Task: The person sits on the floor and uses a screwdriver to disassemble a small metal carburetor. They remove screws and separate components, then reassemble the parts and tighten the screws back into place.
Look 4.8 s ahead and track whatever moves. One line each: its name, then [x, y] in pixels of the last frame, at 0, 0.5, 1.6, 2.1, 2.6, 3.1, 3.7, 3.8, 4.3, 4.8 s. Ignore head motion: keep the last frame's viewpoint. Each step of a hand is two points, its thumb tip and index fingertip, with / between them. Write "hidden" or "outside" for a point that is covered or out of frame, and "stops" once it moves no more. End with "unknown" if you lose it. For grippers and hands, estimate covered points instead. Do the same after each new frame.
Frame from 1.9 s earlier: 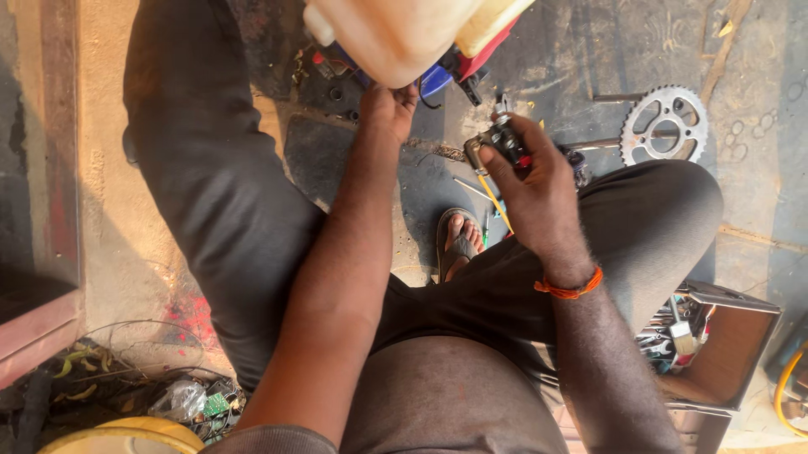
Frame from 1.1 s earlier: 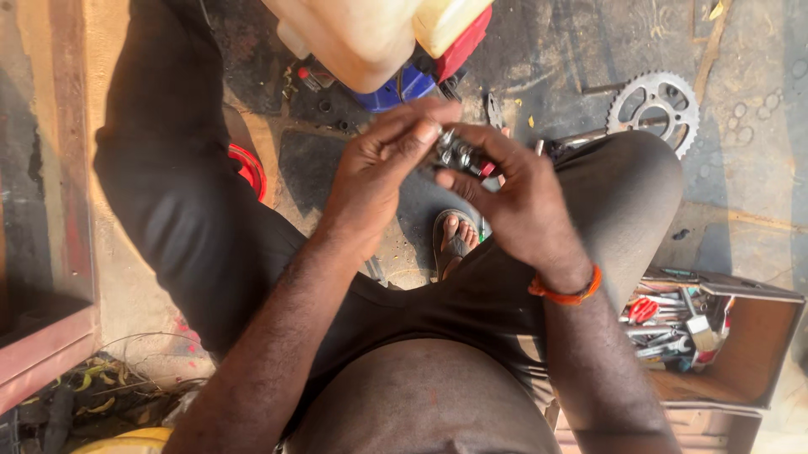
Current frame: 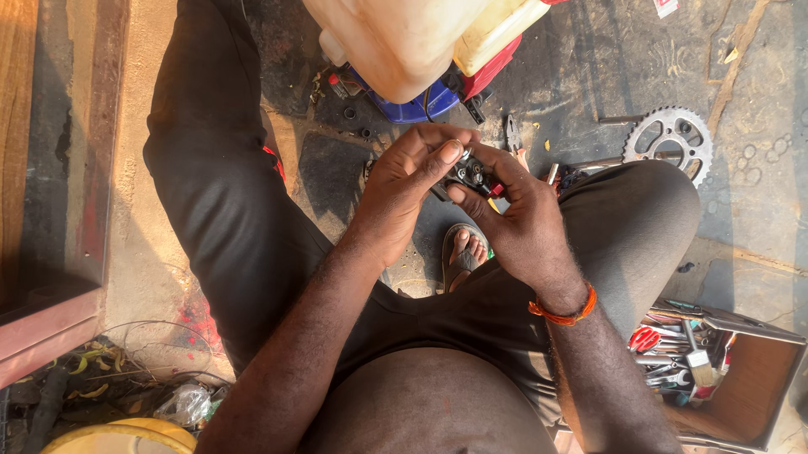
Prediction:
small metal carburetor with red lever: [470, 174] [464, 173] [370, 188] [252, 155] [260, 134] [349, 152] [406, 171] [408, 174] [419, 189] [430, 196]
left hand: [453, 146]/[466, 138] [446, 146]/[457, 141] [376, 164]/[384, 153] [234, 145]/[251, 143] [260, 136]/[269, 116] [362, 170]/[368, 138] [406, 154]/[427, 148] [404, 135]/[433, 152] [417, 132]/[443, 169] [427, 142]/[448, 168]
right hand: [450, 197]/[466, 148] [443, 196]/[459, 147] [506, 207]/[522, 152] [446, 295]/[449, 281] [490, 280]/[488, 288] [475, 258]/[480, 270] [538, 259]/[537, 268] [572, 256]/[566, 265] [511, 196]/[506, 171] [488, 191]/[487, 168]

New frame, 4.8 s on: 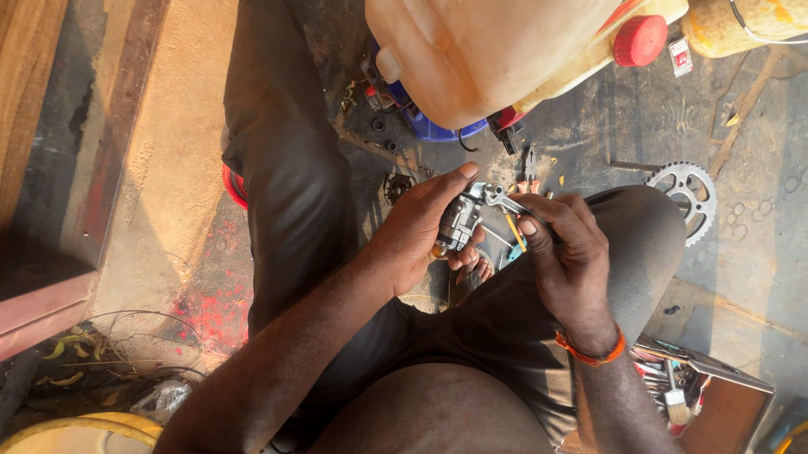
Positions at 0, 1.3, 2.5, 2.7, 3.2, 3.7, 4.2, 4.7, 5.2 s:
small metal carburetor with red lever: [460, 221] [474, 222] [461, 193] [519, 176] [547, 151] [516, 182] [519, 169] [489, 177] [479, 175]
left hand: [466, 170]/[479, 195] [472, 178]/[470, 208] [474, 214]/[469, 169] [526, 203]/[510, 150] [447, 107]/[450, 114] [444, 65]/[460, 60] [435, 99]/[434, 102] [464, 114]/[463, 118] [462, 115]/[461, 117]
right hand: [518, 223]/[519, 201] [495, 222]/[484, 239] [707, 246]/[692, 242] [583, 204]/[578, 160] [536, 144]/[541, 131] [504, 178]/[510, 164] [505, 174]/[517, 152] [476, 183]/[496, 162] [464, 183]/[482, 161]

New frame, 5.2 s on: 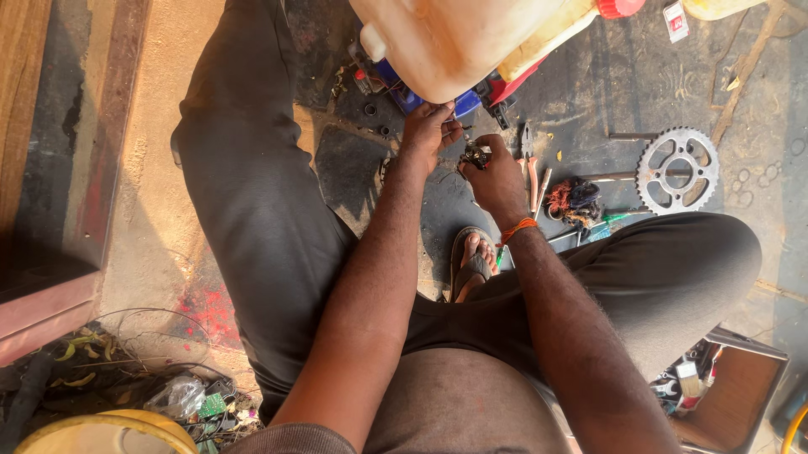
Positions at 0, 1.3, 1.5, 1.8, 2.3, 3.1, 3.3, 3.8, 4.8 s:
small metal carburetor with red lever: [476, 156] [468, 138] [466, 136] [466, 138] [455, 145] [464, 145] [470, 136] [469, 135] [454, 128]
thin black cable: [458, 125] [454, 116] [453, 113] [455, 114] [456, 115] [459, 111] [460, 114] [461, 113] [460, 104]
right hand: [461, 165]/[478, 142] [452, 145]/[468, 121] [451, 141]/[468, 116] [451, 142]/[466, 117] [459, 129]/[452, 123] [473, 117]/[460, 125] [459, 125]/[472, 120] [455, 124]/[471, 119] [453, 127]/[466, 113]

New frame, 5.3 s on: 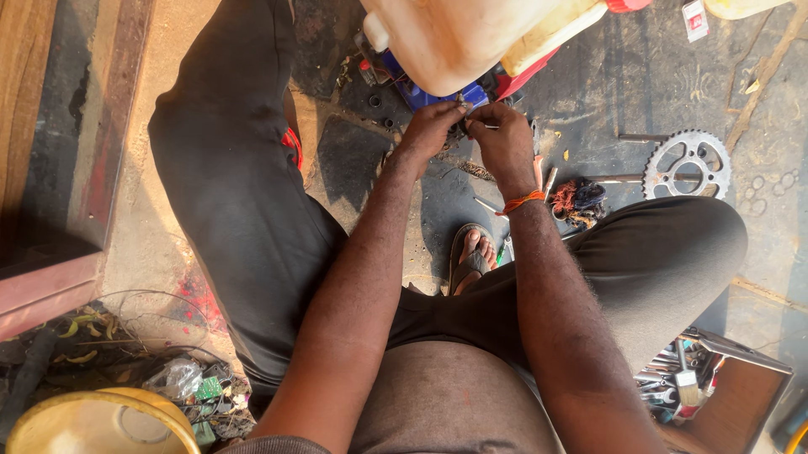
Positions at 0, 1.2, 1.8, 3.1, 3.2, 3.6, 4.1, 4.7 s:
left hand: [467, 102]/[477, 108] [459, 103]/[463, 100] [455, 111]/[461, 105] [444, 109]/[441, 105] [442, 109]/[439, 106] [446, 108]/[446, 104] [447, 109]/[450, 102] [448, 112]/[446, 107]
right hand: [467, 120]/[470, 117] [467, 121]/[462, 108] [461, 135]/[458, 100] [453, 133]/[458, 111] stops

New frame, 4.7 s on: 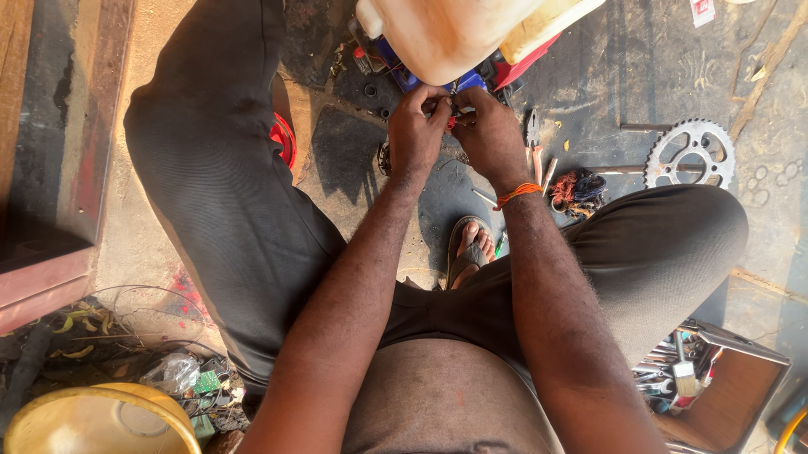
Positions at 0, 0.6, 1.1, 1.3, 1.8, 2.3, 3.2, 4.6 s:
small metal carburetor with red lever: [453, 116] [453, 117] [453, 112] [452, 113] [450, 114] [449, 116] [475, 112] [487, 144]
left hand: [446, 102]/[444, 97] [446, 103]/[443, 101] [444, 97]/[445, 96] [446, 96]/[445, 96] [445, 92]/[445, 96] [446, 92]/[445, 91] [428, 88]/[441, 90] [351, 40]/[359, 58]
right hand: [451, 127]/[457, 103] [448, 130]/[455, 106] [455, 123]/[456, 98] [457, 123]/[457, 98] [457, 122]/[458, 99] [454, 124]/[456, 101] [458, 124]/[476, 98] [477, 149]/[490, 134]

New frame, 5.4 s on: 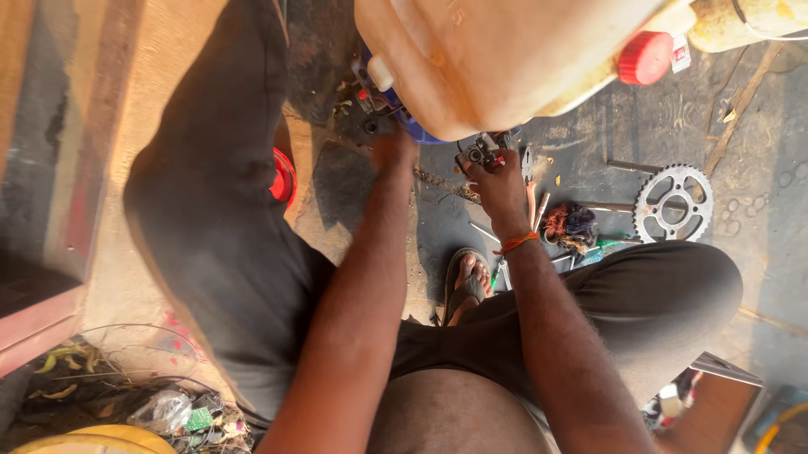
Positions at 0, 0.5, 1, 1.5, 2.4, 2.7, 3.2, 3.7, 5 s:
small metal carburetor with red lever: [481, 154] [454, 145] [480, 151] [475, 149] [464, 157] [469, 154] [470, 156] [465, 161] [462, 154]
round black plastic air filter housing: [388, 192] [388, 192] [388, 192] [520, 181] [495, 159] [495, 150] [495, 149] [488, 147] [474, 150]
left hand: [407, 108]/[412, 129] [457, 121]/[461, 126] [473, 142]/[483, 138] [473, 140]/[478, 137] [465, 147]/[468, 141] [468, 147]/[471, 144] [470, 146]/[475, 144] [472, 144]/[474, 144] [472, 130]/[472, 137]
right hand: [465, 159]/[488, 150] [451, 174]/[449, 164] [386, 198]/[390, 181] [524, 181]/[528, 187] [502, 129]/[489, 133] [503, 120]/[493, 123] [505, 118]/[495, 124] [500, 119]/[489, 129] [478, 140]/[485, 138]

